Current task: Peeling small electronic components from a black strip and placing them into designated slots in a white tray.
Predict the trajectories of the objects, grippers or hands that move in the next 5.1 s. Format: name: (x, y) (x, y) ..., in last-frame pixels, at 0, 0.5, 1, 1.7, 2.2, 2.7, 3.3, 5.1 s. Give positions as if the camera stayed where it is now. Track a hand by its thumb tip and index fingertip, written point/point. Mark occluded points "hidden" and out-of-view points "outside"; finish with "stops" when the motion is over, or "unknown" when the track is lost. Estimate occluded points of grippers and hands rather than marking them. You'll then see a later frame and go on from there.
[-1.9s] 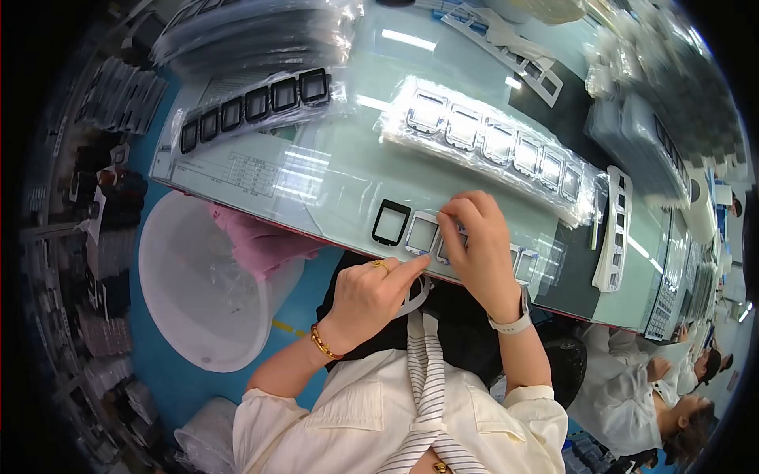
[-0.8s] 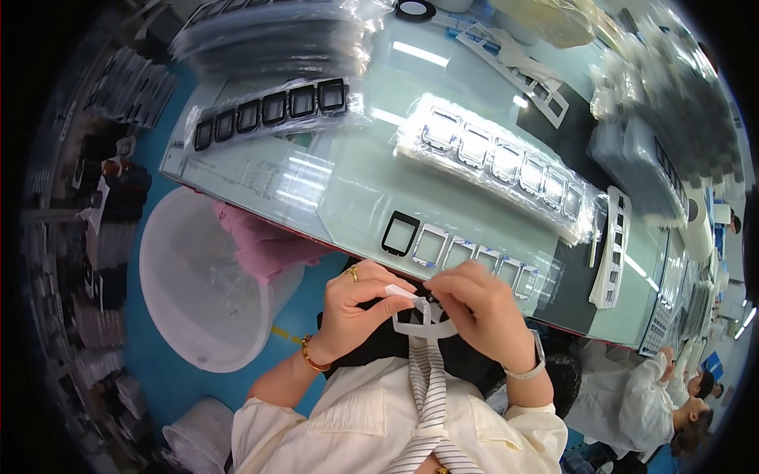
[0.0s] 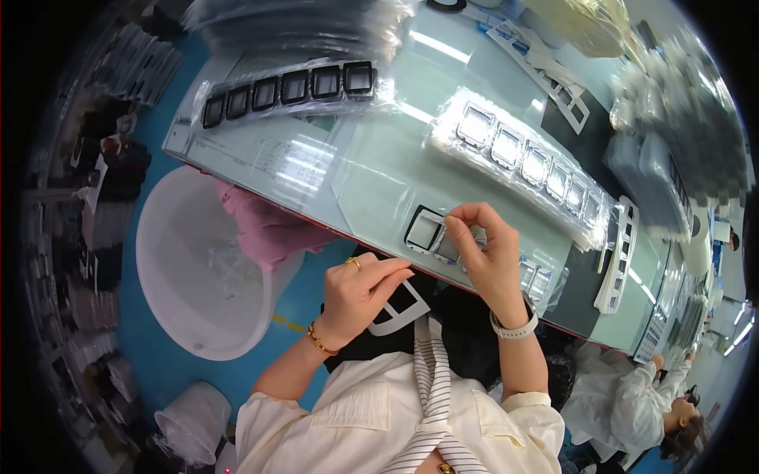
white die-cut backing strip: (397, 308) (396, 307) (397, 304) (405, 308) (404, 309) (406, 306) (542, 368) hidden
transparent cover film: hidden hidden hidden hidden hidden hidden (557, 290) (586, 290)
left hand: (406, 272)/(404, 262) (404, 267)/(407, 255) (402, 267)/(409, 250) (404, 268)/(420, 254) (405, 266)/(421, 253) (407, 265)/(420, 252) (232, 184)/(232, 176) (388, 227)/(398, 206)
right hand: (451, 221)/(453, 219) (447, 220)/(451, 219) (448, 221)/(451, 219) (447, 226)/(452, 221) (445, 217)/(450, 211) (464, 240)/(444, 215) (542, 358)/(548, 355) (600, 296)/(606, 294)

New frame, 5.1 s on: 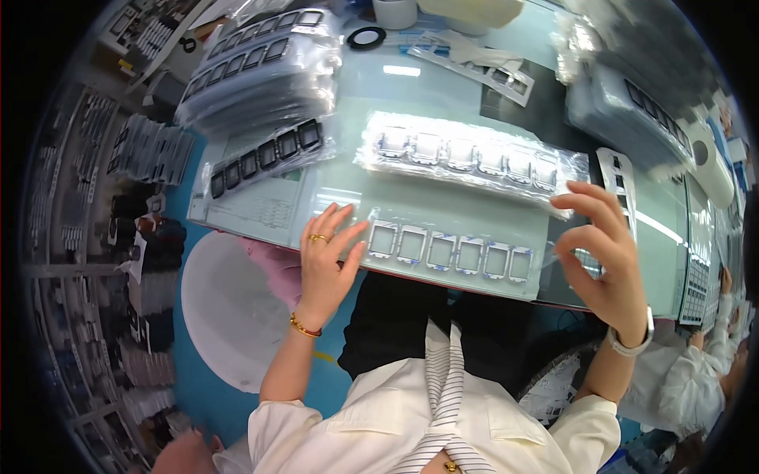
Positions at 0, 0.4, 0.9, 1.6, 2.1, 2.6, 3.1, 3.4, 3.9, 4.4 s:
clear sheet of six white-covered frames: (455, 252) (455, 252) (456, 250) (476, 157) stops
clear sheet of six black frames: (259, 159) (259, 159) (259, 159) (259, 159) (259, 159) (261, 161) (406, 239) (444, 244) stops
white adhesive frame: (382, 239) (382, 239) (387, 236) (396, 141) stops
transparent cover film: (557, 256) (453, 247) (453, 246) (474, 156) (472, 154) (472, 154) hidden hidden hidden hidden
left hand: (364, 245)/(368, 225) (435, 261)/(447, 237) (358, 218)/(352, 207) (373, 131)/(359, 108) (357, 137)/(345, 118) (311, 148)/(297, 124) (443, 268)/(458, 238) (498, 259)/(509, 239) (513, 291)/(521, 287) (509, 270)/(510, 267)
right hand: (572, 257)/(572, 252) (477, 267)/(470, 229) (530, 263)/(548, 256) (564, 170)/(567, 186) (578, 188)/(576, 193) (526, 257)/(527, 256) (521, 264)/(523, 263) (532, 282)/(535, 280) (528, 295)/(534, 296) (533, 294)/(538, 295)

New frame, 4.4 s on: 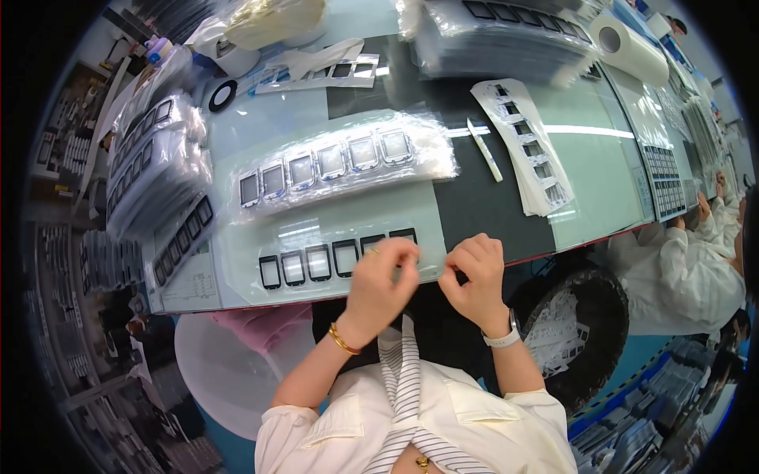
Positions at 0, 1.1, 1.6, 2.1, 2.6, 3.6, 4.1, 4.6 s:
white die-cut backing strip: (529, 142) (529, 142) (529, 142) (528, 134) (546, 113) (341, 311) (376, 339) (368, 338)
transparent cover film: (344, 258) (498, 209) (522, 227) hidden hidden hidden hidden hidden
left hand: (408, 257)/(408, 254) (172, 306)/(172, 289) (167, 305)/(168, 289) (138, 336)/(132, 321) (144, 304)/(139, 286) (326, 297)/(334, 254) (377, 333)/(387, 287) (379, 319)/(385, 289)
right hand: (449, 268)/(453, 268) (455, 230)/(468, 235) (477, 220)/(483, 217) (543, 172)/(547, 169) (579, 160)/(577, 158) (532, 165)/(554, 124) (544, 185)/(551, 160) (417, 304)/(420, 302)

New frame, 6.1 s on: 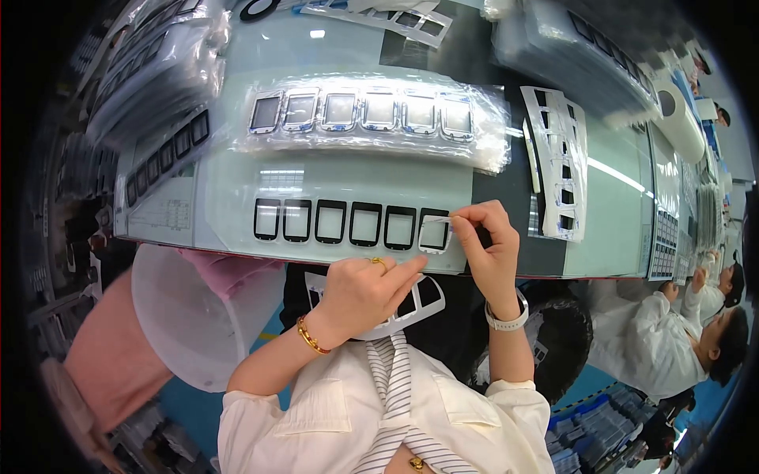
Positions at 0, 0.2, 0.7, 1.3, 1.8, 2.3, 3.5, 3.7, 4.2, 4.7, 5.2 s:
white die-cut backing strip: (379, 314) (380, 312) (379, 310) (377, 309) (384, 307) (376, 306) (375, 308) (388, 326) (370, 316) (366, 304) (364, 304)
left hand: (412, 276)/(421, 263) (412, 275)/(419, 261) (407, 270)/(418, 253) (407, 269)/(420, 254) (417, 272)/(435, 258) (407, 269)/(419, 252) (409, 267)/(416, 243) (415, 296)/(420, 266) (390, 288)/(388, 280) (386, 270)/(383, 262) (388, 269)/(389, 257)
right hand: (456, 220)/(457, 217) (454, 220)/(455, 217) (453, 220)/(455, 216) (453, 220)/(455, 216) (454, 220)/(456, 215) (455, 218)/(457, 213) (463, 270)/(448, 261) (432, 295)/(425, 280) (420, 286)/(417, 280) (433, 218)/(435, 216) (424, 211)/(425, 210)

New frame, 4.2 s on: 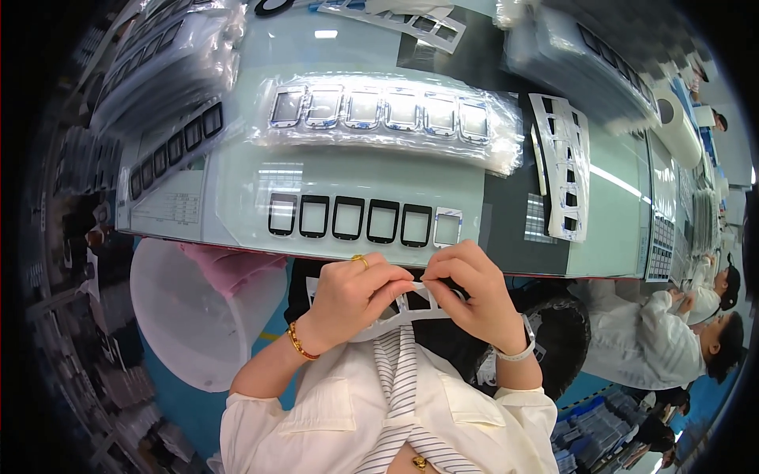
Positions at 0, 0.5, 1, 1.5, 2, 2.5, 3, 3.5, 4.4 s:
left hand: (405, 284)/(403, 277) (401, 267)/(398, 259) (402, 267)/(403, 255) (405, 270)/(408, 255) (414, 269)/(425, 253) (414, 265)/(424, 251) (413, 265)/(422, 252) (412, 282)/(413, 257) (369, 280)/(362, 282)
right hand: (434, 283)/(433, 276) (448, 217)/(449, 215) (438, 210)/(440, 209) (438, 211)/(440, 207) (437, 213)/(441, 208) (438, 209)/(441, 204) (437, 207)/(445, 195) (426, 279)/(426, 258) (399, 285)/(397, 277)

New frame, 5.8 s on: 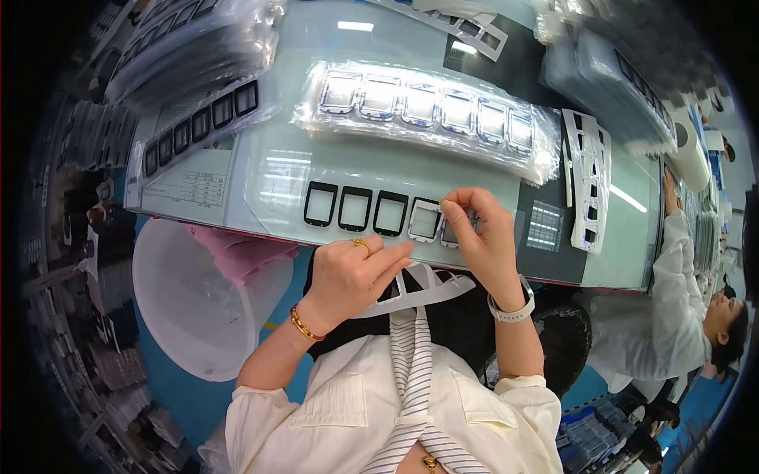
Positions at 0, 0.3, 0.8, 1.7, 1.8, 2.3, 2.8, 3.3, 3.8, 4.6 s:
white die-cut backing strip: (403, 292) (401, 290) (400, 289) (401, 290) (400, 291) (398, 319) (382, 307) (383, 293) (379, 285) (377, 284)
white adhesive frame: hidden hidden hidden hidden hidden hidden (393, 296) (397, 217) stops
left hand: (405, 261)/(409, 248) (404, 254)/(409, 241) (403, 253)/(408, 241) (404, 253)/(409, 236) (402, 252)/(407, 233) (402, 297)/(402, 269) (375, 278)/(373, 276) (376, 269)/(372, 261) (378, 255)/(377, 243) (376, 252)/(377, 236)
right hand: (445, 205)/(448, 201) (444, 206)/(447, 201) (446, 209)/(448, 203) (450, 210)/(456, 199) (449, 221)/(455, 209) (423, 301)/(413, 282) (410, 281)/(405, 272) (421, 202)/(423, 199) (414, 200)/(417, 196) (411, 200)/(413, 195)

